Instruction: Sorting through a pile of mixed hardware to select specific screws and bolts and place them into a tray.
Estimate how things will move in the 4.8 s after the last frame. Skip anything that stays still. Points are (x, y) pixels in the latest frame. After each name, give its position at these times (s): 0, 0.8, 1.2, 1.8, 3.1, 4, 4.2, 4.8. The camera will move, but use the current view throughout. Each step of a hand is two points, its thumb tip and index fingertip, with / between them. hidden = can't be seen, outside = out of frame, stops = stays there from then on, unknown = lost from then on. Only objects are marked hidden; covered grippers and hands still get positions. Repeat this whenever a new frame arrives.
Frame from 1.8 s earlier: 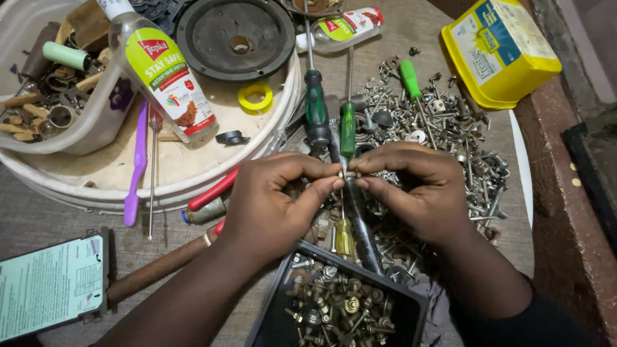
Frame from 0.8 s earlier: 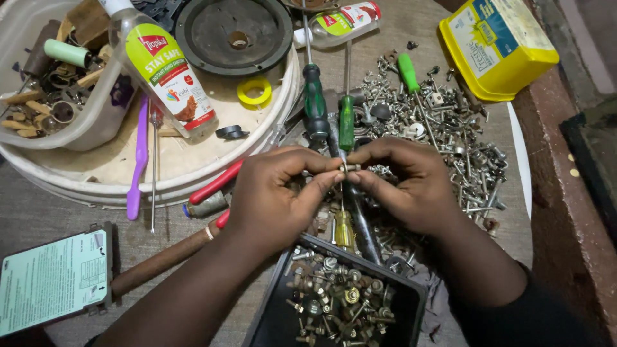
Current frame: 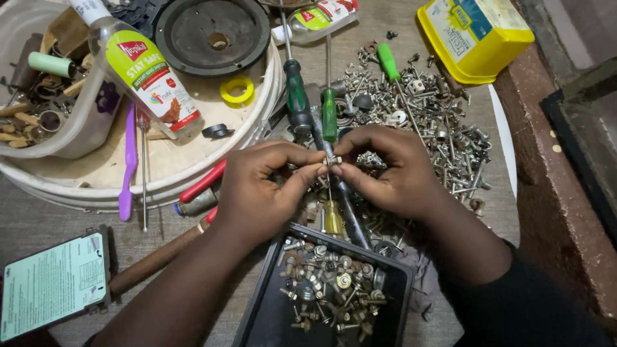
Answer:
right hand: (337, 169)/(340, 152) (337, 169)/(338, 155) (339, 166)/(337, 157) (341, 158)/(357, 178) (341, 169)/(330, 167) (336, 169)/(338, 162) (340, 158)/(348, 179) (343, 160)/(338, 176)

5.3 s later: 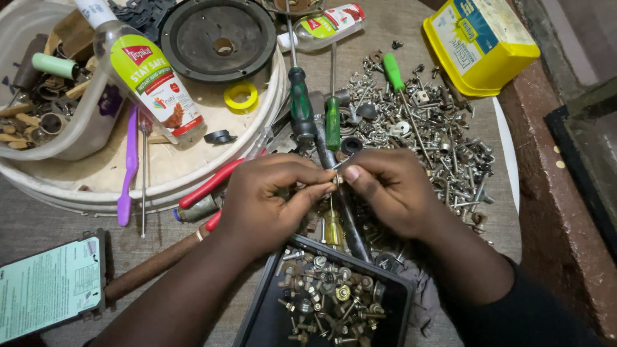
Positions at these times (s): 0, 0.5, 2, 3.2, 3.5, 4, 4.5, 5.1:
short metal bolt with washer: (338, 179) (337, 181) (350, 148) (339, 177) (335, 178) (337, 163) stops
left hand: (333, 188)/(332, 177) (334, 190)/(332, 180) (320, 170)/(326, 158) (334, 181)/(332, 172) (330, 181)/(330, 174) (329, 177)/(329, 163) (327, 173)/(327, 163) (326, 172)/(327, 158)
right hand: (349, 170)/(337, 184) (347, 179)/(337, 188) (365, 150)/(353, 155) (341, 181)/(339, 176) (342, 180)/(338, 180) (345, 170)/(348, 164) (339, 178)/(343, 163) (343, 170)/(342, 164)

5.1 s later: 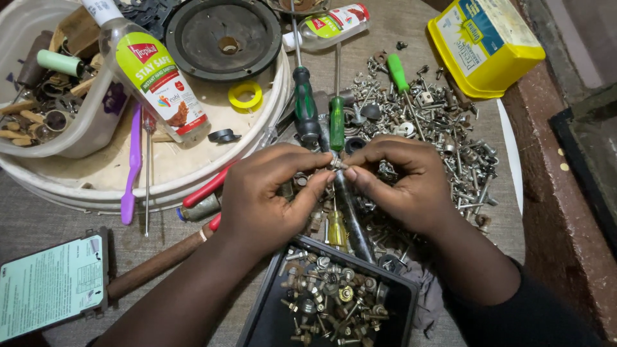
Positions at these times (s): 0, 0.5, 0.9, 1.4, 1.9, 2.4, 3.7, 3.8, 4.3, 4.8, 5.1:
short metal bolt with washer: (338, 164) (343, 162) (352, 161) (367, 163) (345, 178) (335, 169) (338, 173) (338, 173) (340, 171) (349, 167) (360, 206)
left hand: (331, 173)/(332, 159) (335, 183)/(341, 152) (344, 198)/(352, 147) (341, 193)/(349, 151) (339, 186)/(341, 176) (332, 177)/(331, 167) (336, 181)/(336, 167) (334, 180)/(336, 168) (330, 173)/(333, 166) (318, 174)/(332, 159) (314, 173)/(330, 163)
right hand: (348, 171)/(347, 165) (345, 173)/(349, 159) (349, 172)/(355, 154) (362, 174)/(374, 159) (343, 187)/(353, 176) (346, 173)/(340, 165) (351, 175)/(338, 166) (347, 179)/(337, 166) (341, 181)/(339, 168) (350, 178)/(351, 158) (357, 217)/(353, 202)

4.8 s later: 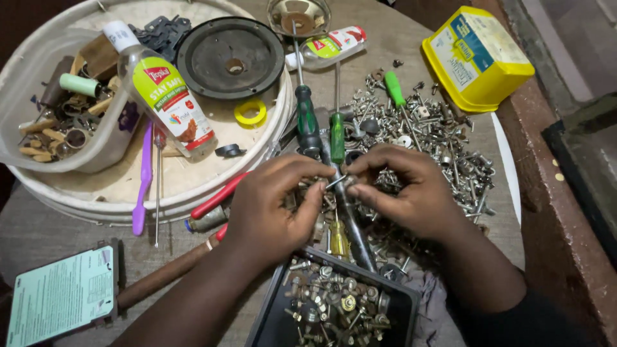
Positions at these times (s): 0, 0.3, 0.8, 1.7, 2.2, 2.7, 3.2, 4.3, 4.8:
short metal bolt with washer: (349, 180) (359, 218) hidden hidden hidden hidden hidden hidden hidden
left hand: (319, 187)/(332, 173) (316, 187)/(330, 177) (328, 192)/(336, 182) (336, 202)/(338, 191) (332, 202)/(331, 185) (331, 206)/(334, 194) (332, 207)/(332, 194) (345, 205)/(350, 186) (347, 206)/(353, 185)
right hand: (350, 190)/(351, 171) (357, 228)/(353, 214) (433, 126)/(434, 123) (424, 124)/(419, 114) (378, 149)/(381, 138) (378, 152)/(380, 149) (395, 156)/(392, 146) (348, 189)/(360, 168) (344, 198)/(351, 174)

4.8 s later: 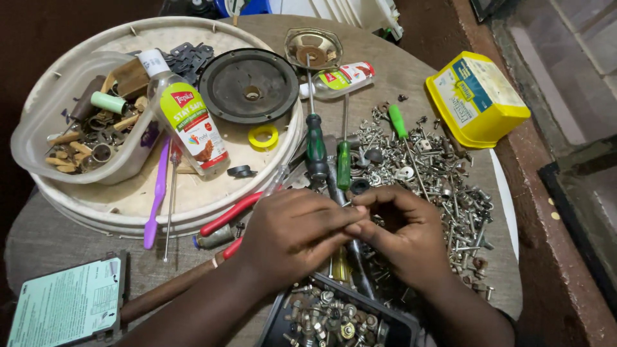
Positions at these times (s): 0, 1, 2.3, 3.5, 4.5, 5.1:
left hand: (357, 233)/(364, 214) (351, 223)/(350, 212) (353, 226)/(351, 212) (366, 257)/(363, 244) (354, 236)/(352, 226) (349, 230)/(352, 218)
right hand: (353, 224)/(360, 202) (363, 220)/(364, 215) (360, 214)/(350, 219) (377, 232)/(369, 248) (372, 221)/(360, 196) (371, 227)/(372, 231)

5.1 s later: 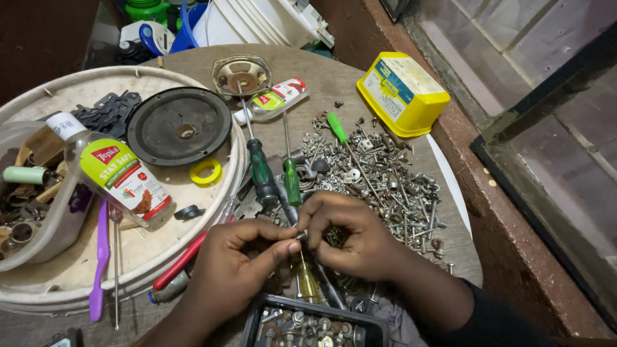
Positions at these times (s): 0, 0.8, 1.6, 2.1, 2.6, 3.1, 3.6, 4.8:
small dark metal screw: (301, 235) hidden (299, 225) (294, 225) (296, 227) hidden hidden (280, 226)
left hand: (295, 248)/(297, 235) (288, 238)/(287, 224) (290, 234)/(292, 224) (287, 234)/(291, 228) (294, 242)/(292, 233) (298, 251)/(296, 245) (272, 228)/(276, 216) (279, 236)/(285, 218)
right hand: (312, 241)/(312, 245) (336, 190)/(328, 182) (310, 219)/(299, 210) (304, 226)/(299, 214) (309, 229)/(300, 220) (306, 242)/(307, 239) (329, 205)/(328, 179) (345, 181)/(341, 172)

